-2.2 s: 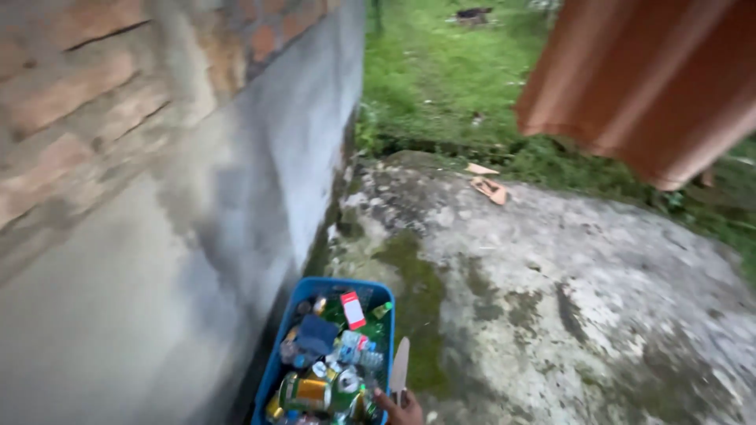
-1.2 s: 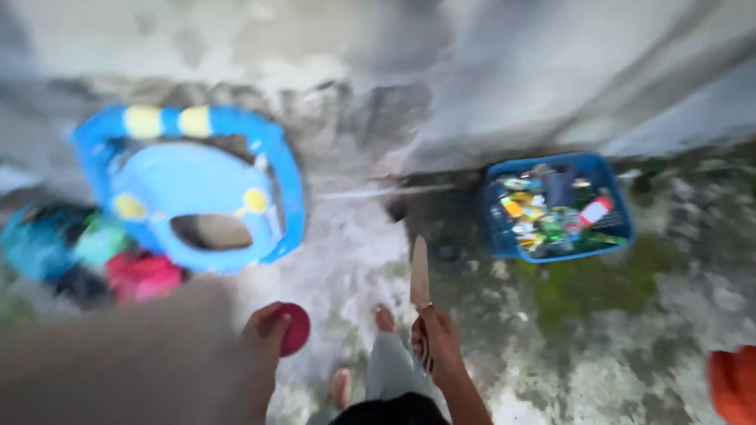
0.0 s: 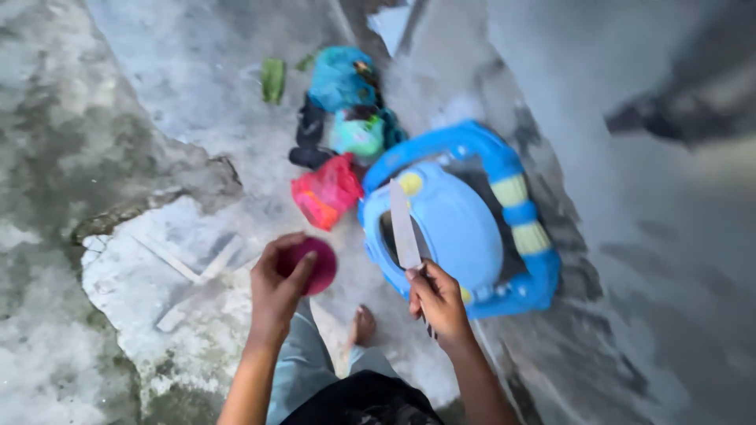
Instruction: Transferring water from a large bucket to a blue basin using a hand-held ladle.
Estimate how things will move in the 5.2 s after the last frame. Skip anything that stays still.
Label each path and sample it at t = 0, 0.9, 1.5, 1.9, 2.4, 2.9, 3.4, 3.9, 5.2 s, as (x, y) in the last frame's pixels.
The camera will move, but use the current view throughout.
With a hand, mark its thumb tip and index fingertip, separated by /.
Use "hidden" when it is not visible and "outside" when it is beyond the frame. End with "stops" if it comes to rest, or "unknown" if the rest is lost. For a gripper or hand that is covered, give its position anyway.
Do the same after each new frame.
kitchen knife with striped handle: (408, 242) outside outside outside outside outside outside outside outside
small round pink lid: (307, 266) outside outside outside outside outside outside outside outside
left hand: (311, 258)/(302, 241) outside outside outside outside outside outside outside outside
right hand: (410, 273)/(404, 275) outside outside outside outside outside outside outside outside

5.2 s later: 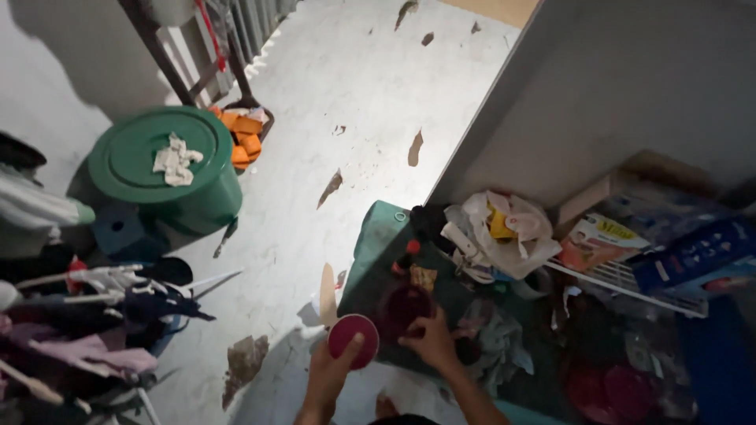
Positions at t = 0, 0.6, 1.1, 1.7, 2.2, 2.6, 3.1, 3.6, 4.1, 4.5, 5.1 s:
kitchen knife with striped handle: (328, 301) (413, 357) outside outside outside outside outside outside outside outside outside
small round pink lid: (353, 341) (393, 420) outside outside outside outside outside outside outside outside outside
round maroon plastic container: (408, 309) outside outside outside outside outside outside outside outside outside outside
left hand: (360, 332)/(354, 327) (406, 424)/(390, 388) outside outside outside outside outside outside outside outside outside
right hand: (403, 340)/(413, 326) outside outside outside outside outside outside outside outside outside outside

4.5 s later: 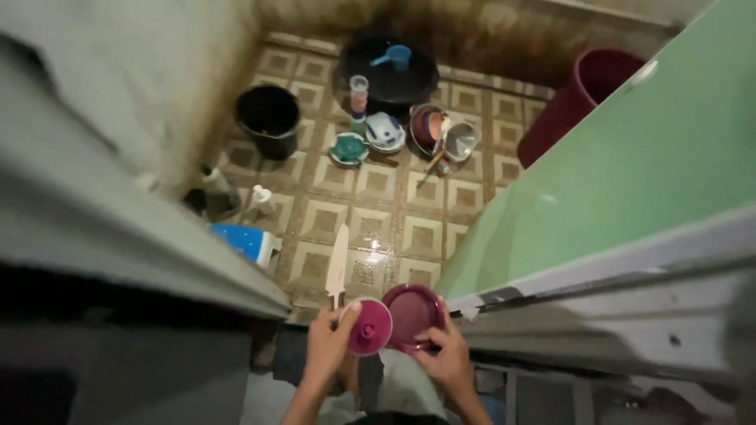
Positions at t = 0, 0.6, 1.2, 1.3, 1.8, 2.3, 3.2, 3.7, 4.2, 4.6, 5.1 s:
kitchen knife with striped handle: (337, 269) (359, 117) (358, 131) (358, 150) (366, 165) (372, 176) (374, 176) (336, 135) (332, 132) (339, 125) (414, 129)
small round pink lid: (366, 327) (385, 135) (379, 140) (379, 157) (385, 169) (391, 179) (390, 175) (368, 158) (363, 156) (366, 144) (366, 144)
round maroon plastic container: (412, 318) (425, 146) (420, 133) (418, 149) (415, 163) (414, 155) stops
left hand: (356, 309)/(357, 312) (379, 126)/(372, 134) (378, 140)/(370, 143) (375, 161)/(367, 164) unknown
right hand: (411, 347)/(420, 336) (424, 146)/(433, 143) (411, 129)/(420, 133) (408, 145)/(416, 149) (408, 162)/(412, 162) (406, 156)/(418, 151) (396, 173)/(398, 174) (374, 156)/(377, 157) (369, 155)/(371, 159) (377, 154)/(376, 155) (408, 141)/(408, 139)

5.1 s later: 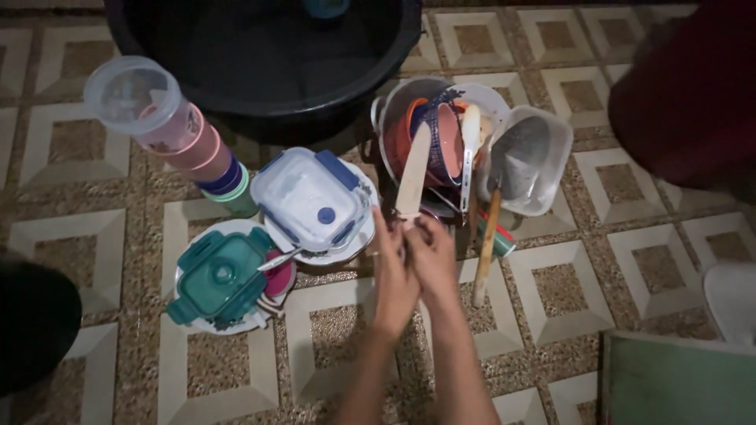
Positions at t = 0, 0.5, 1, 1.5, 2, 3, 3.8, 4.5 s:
kitchen knife with striped handle: (411, 183) (389, 142) (363, 144) (387, 129) stops
blue plastic water ladle: (325, 7) (325, 7) (325, 7) (325, 7) (325, 7) (349, 4) outside outside
left hand: (423, 251)/(369, 211) (358, 181)/(347, 135) (285, 212)/(276, 176) (326, 117)/(320, 82) (333, 95)/(312, 47) (306, 42)/(274, 24) (419, 74)/(415, 73) (481, 78)/(485, 74)
right hand: (406, 226)/(402, 216) (386, 162)/(392, 138) (360, 143)/(367, 117) (403, 60)/(406, 6) (385, 17)/outside (370, 15)/outside (427, 9)/outside (495, 24)/(487, 17)

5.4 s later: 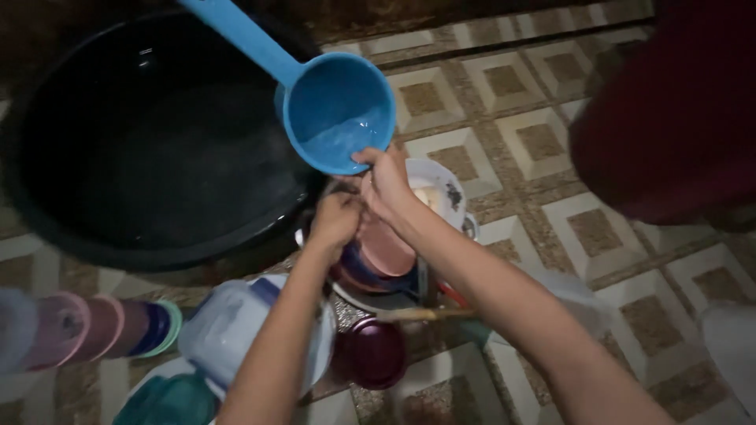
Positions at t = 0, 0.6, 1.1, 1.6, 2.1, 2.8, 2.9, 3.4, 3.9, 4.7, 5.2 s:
blue plastic water ladle: (335, 113) (170, 206) (156, 215) (295, 116) (390, 71) (406, 130) (413, 106) outside outside outside outside
left hand: (362, 195)/(369, 203) (232, 344)/(237, 304) (241, 300)/(242, 291) (315, 228)/(302, 197) (326, 229)/(317, 200) (299, 123)/(335, 161) (364, 184)/(364, 190) (689, 64)/(611, 81) outside outside outside
right hand: (358, 154)/(358, 131) (208, 239)/(203, 218) (190, 246)/(187, 243) (312, 159)/(308, 154) (393, 122)/(398, 108) (439, 126)/(438, 117) (456, 118)/(457, 111) outside outside outside outside

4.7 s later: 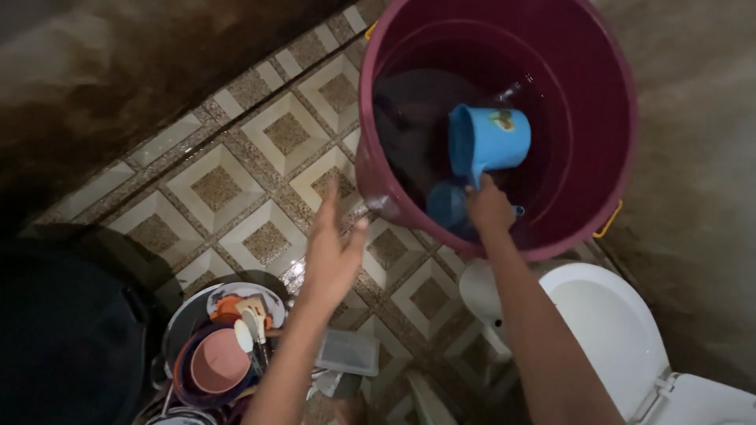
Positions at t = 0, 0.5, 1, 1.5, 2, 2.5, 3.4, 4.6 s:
blue plastic water ladle: (488, 141) (484, 162) (492, 100) (94, 368) outside outside hidden outside
left hand: (365, 223)/(328, 183) (412, 199)/(361, 162) (361, 266)/(320, 223) outside outside outside outside outside
right hand: (471, 187)/(481, 174) (466, 181)/(472, 189) (494, 189)/(486, 213) outside outside outside unknown

